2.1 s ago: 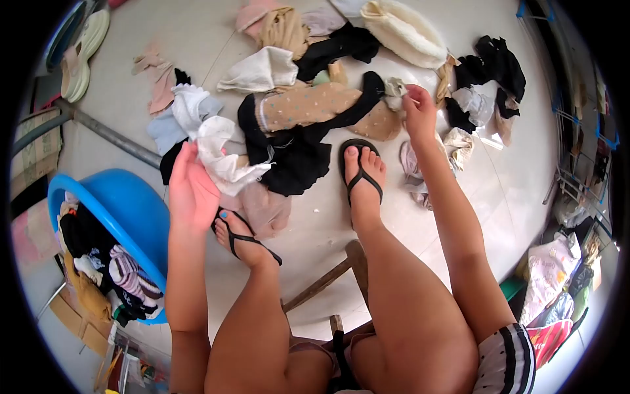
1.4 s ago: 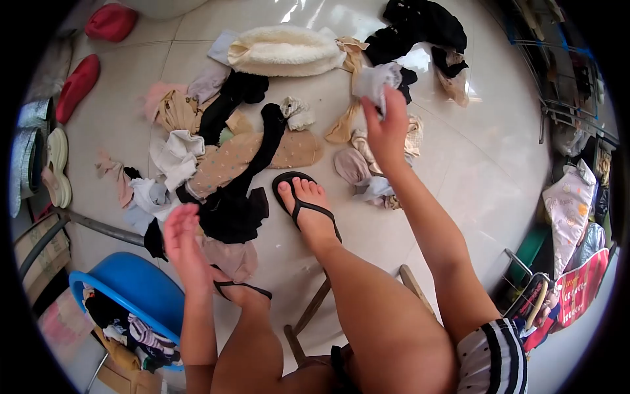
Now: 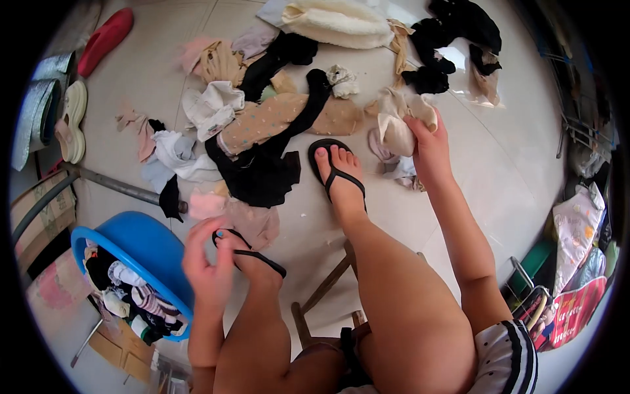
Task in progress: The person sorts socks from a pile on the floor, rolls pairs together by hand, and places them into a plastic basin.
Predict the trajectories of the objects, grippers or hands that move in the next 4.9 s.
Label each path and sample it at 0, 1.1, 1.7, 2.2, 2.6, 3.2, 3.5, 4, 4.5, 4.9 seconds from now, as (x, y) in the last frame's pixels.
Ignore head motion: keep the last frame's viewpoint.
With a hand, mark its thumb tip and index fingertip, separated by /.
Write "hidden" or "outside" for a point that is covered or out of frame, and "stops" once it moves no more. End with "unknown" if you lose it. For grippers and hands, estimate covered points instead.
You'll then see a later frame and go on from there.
white ribbed sock: (192, 165) (192, 165) (192, 165) (192, 165) (192, 165) (192, 165) (192, 165) (192, 165) (178, 161) (191, 192)
cream sock pair: (402, 120) (204, 195) (228, 233) (250, 167) (123, 294) (143, 294) (151, 294) stops
light blue-grey sock: (404, 172) (404, 172) (404, 172) (404, 172) (404, 172) (369, 147) (265, 257) (238, 272) (174, 261) (177, 260)
light blue-grey sock: (157, 174) (157, 174) (157, 174) (157, 174) (157, 174) (157, 174) (157, 174) (157, 174) (155, 172) (183, 168)
left hand: (225, 244)/(216, 218) (198, 224)/(187, 201) (217, 261)/(241, 231) (217, 225)/(227, 194) (135, 300)/(119, 303) (156, 292)/(137, 277) (255, 274)/(253, 240) (231, 271)/(228, 259) (168, 269)/(172, 256) (170, 265)/(174, 254)
right hand: (410, 117)/(413, 103) (215, 207)/(200, 192) (226, 207)/(216, 210) (257, 167)/(252, 174) (294, 202)/(290, 195) (382, 159)/(380, 144) (282, 256)/(265, 232) (251, 263)/(238, 254) (170, 155)/(159, 150) (195, 139)/(182, 122)

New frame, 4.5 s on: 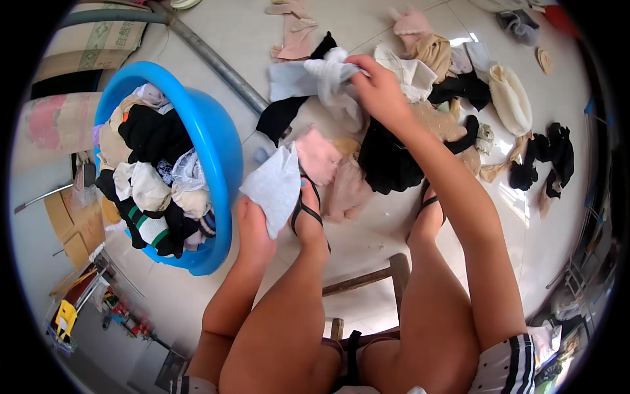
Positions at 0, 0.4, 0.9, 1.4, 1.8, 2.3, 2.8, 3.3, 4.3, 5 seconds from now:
white ribbed sock: (337, 91) (398, 139) (408, 151) (408, 151) (408, 151) (408, 151) (408, 151) (436, 119) (472, 116) (472, 116)
light blue-grey sock: (274, 184) (289, 186) (312, 180) (361, 178) (370, 193) (409, 270) (338, 195) (146, 178) stops
light blue-grey sock: (297, 79) (447, 125) (453, 121) (436, 144) (397, 152) (403, 257) (363, 189) (146, 178) stops
plain black sock: (281, 116) (281, 116) (281, 116) (281, 116) (281, 116) (281, 116) (281, 116) (281, 116) (289, 131) (273, 165)
left hand: (258, 189)/(271, 176) (275, 186)/(283, 177) (297, 177)/(307, 169) (350, 172)/(352, 161) (342, 163)/(358, 149) (405, 272)/(422, 259) (331, 195)/(306, 163) (161, 202)/(136, 170) (283, 130)/(279, 122) (241, 136)/(235, 120)
right hand: (359, 82)/(349, 67) (503, 132)/(497, 110) (487, 130)/(501, 116) (431, 156)/(424, 156) (404, 174)/(385, 165) (361, 216)/(348, 212) (379, 215)/(368, 199) (460, 140)/(458, 127) unknown

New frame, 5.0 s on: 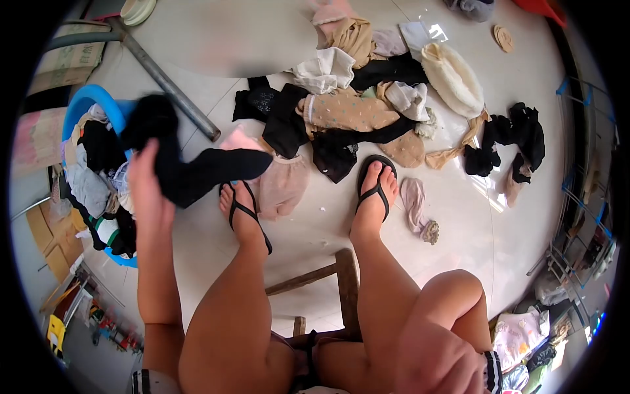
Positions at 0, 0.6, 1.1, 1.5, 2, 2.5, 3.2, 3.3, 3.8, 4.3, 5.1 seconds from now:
plain black sock: (182, 167) (224, 136) (224, 136) (224, 136) (224, 136) (224, 136) (228, 131) (229, 131) (218, 137) stops
thick black sock pair: (498, 130) (498, 130) (498, 130) (522, 131) (377, 140) (417, 126) (403, 192) (404, 224) (278, 138) (268, 139) (264, 139)
black sock with pink trim: hidden hidden hidden hidden (335, 220) (261, 157) (246, 160) stops
sheer black ankle sock: (285, 123) (289, 135) (250, 168) (298, 149) stops
left hand: (148, 145)/(150, 131) (278, 129)/(274, 112) (251, 138)/(262, 136) (292, 149)/(281, 130) (332, 136)/(342, 142) (269, 173)/(263, 135) (243, 135)/(236, 116) (235, 137)/(229, 119) (278, 178)/(262, 141) (252, 168)/(272, 136) (236, 160)/(255, 133)
right hand: outside outside (499, 163)/(503, 177) (501, 143)/(508, 141) (388, 247)/(387, 221) (436, 132)/(437, 119) (443, 179)/(427, 185) (451, 209)/(423, 220) (306, 130)/(323, 109) (289, 192)/(278, 165) (310, 143)/(292, 131)

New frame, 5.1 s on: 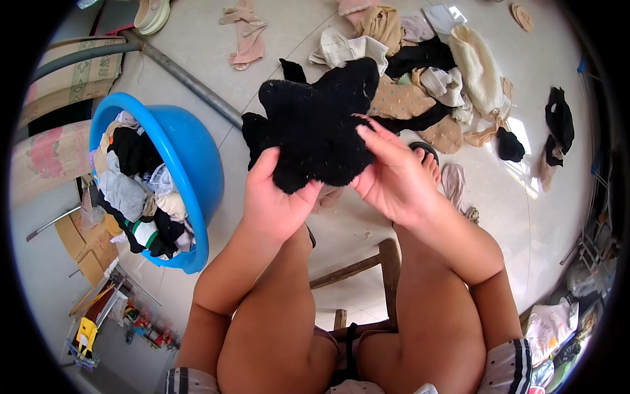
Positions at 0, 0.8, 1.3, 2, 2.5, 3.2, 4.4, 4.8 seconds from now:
thick black sock pair: (317, 128) (342, 241) (335, 134) (136, 218) (145, 225) (145, 225) hidden hidden
large black garment: (559, 117) (559, 117) (559, 117) (559, 117) (562, 121) (527, 123) (218, 247) (108, 221)
left hand: (284, 152)/(301, 125) (341, 247)/(376, 205) (281, 168)/(292, 121) (158, 233)/(145, 208) (157, 235)/(143, 206) (208, 229)/(192, 225) (99, 254)/(106, 197) (87, 255)/(78, 249)
right hand: (361, 131)/(341, 120) (307, 157)/(310, 166) (339, 164)/(359, 160) (530, 135)/(539, 128) (556, 134)/(561, 131) (535, 141)/(545, 130) (311, 259)/(274, 203) (439, 124)/(430, 123)

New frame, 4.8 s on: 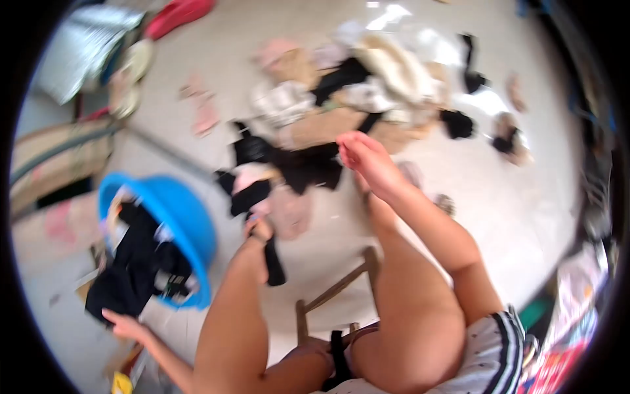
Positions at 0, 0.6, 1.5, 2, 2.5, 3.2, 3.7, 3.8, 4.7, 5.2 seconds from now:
large black garment: (126, 271) (156, 253) stops
sheer black sock: (457, 124) (462, 108) (378, 158) (226, 196) (269, 201) (282, 229) (242, 227) (241, 227) (299, 257) (302, 229)
long thin black sock: (471, 67) (471, 67) (420, 124) (297, 185) (332, 191) (301, 225) (259, 223) (263, 220) hidden hidden
short black sock: (505, 141) (505, 141) (505, 141) (505, 141) (500, 143) (305, 212) (264, 195) (324, 144) (351, 175) (329, 204)
left hand: (112, 298)/(104, 296) (145, 270)/(139, 272) (305, 219)/(313, 194) (204, 175)/(210, 200) (274, 198)/(286, 198) (265, 194)/(275, 181) (236, 208)/(237, 205) (239, 215)/(240, 207) (307, 260)/(320, 254) (319, 249)/(313, 216)
right hand: (354, 137)/(346, 140) (472, 107)/(463, 101) (382, 162)/(382, 145) (444, 143)/(450, 128) (465, 129)/(471, 123) (349, 194)/(331, 190) (332, 159)/(321, 157) (370, 139)/(360, 136) (362, 141)/(346, 130) (358, 208)/(352, 206)

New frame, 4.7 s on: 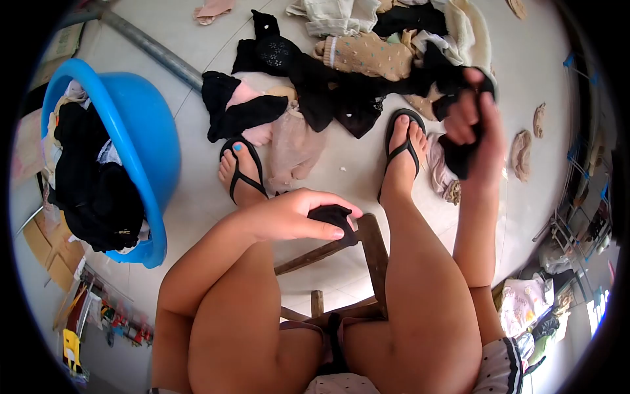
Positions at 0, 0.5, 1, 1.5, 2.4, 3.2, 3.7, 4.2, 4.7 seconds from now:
sheer black sock: (333, 222) (332, 177) (310, 176) (310, 176) (310, 176) (310, 176) (398, 137) (403, 120) hidden
short black sock: (463, 128) (392, 153) (360, 160) (309, 115) (315, 145) (274, 120) (299, 117) (324, 117) (308, 115)
left hand: (343, 226)/(357, 219) (348, 210)/(342, 163) (292, 134)/(296, 136) (276, 136)/(269, 103) (265, 135)/(262, 129) (200, 112)/(206, 101) (221, 116)/(229, 109) (252, 119)/(260, 108) (256, 126)/(263, 120)
right hand: (486, 96)/(462, 72) (421, 169)/(412, 165) (541, 138)/(539, 137) (438, 140)/(432, 133) (360, 158)/(350, 150) (354, 160)/(360, 154) (424, 108)/(424, 96) (359, 160)/(348, 151) (427, 125)/(426, 112)

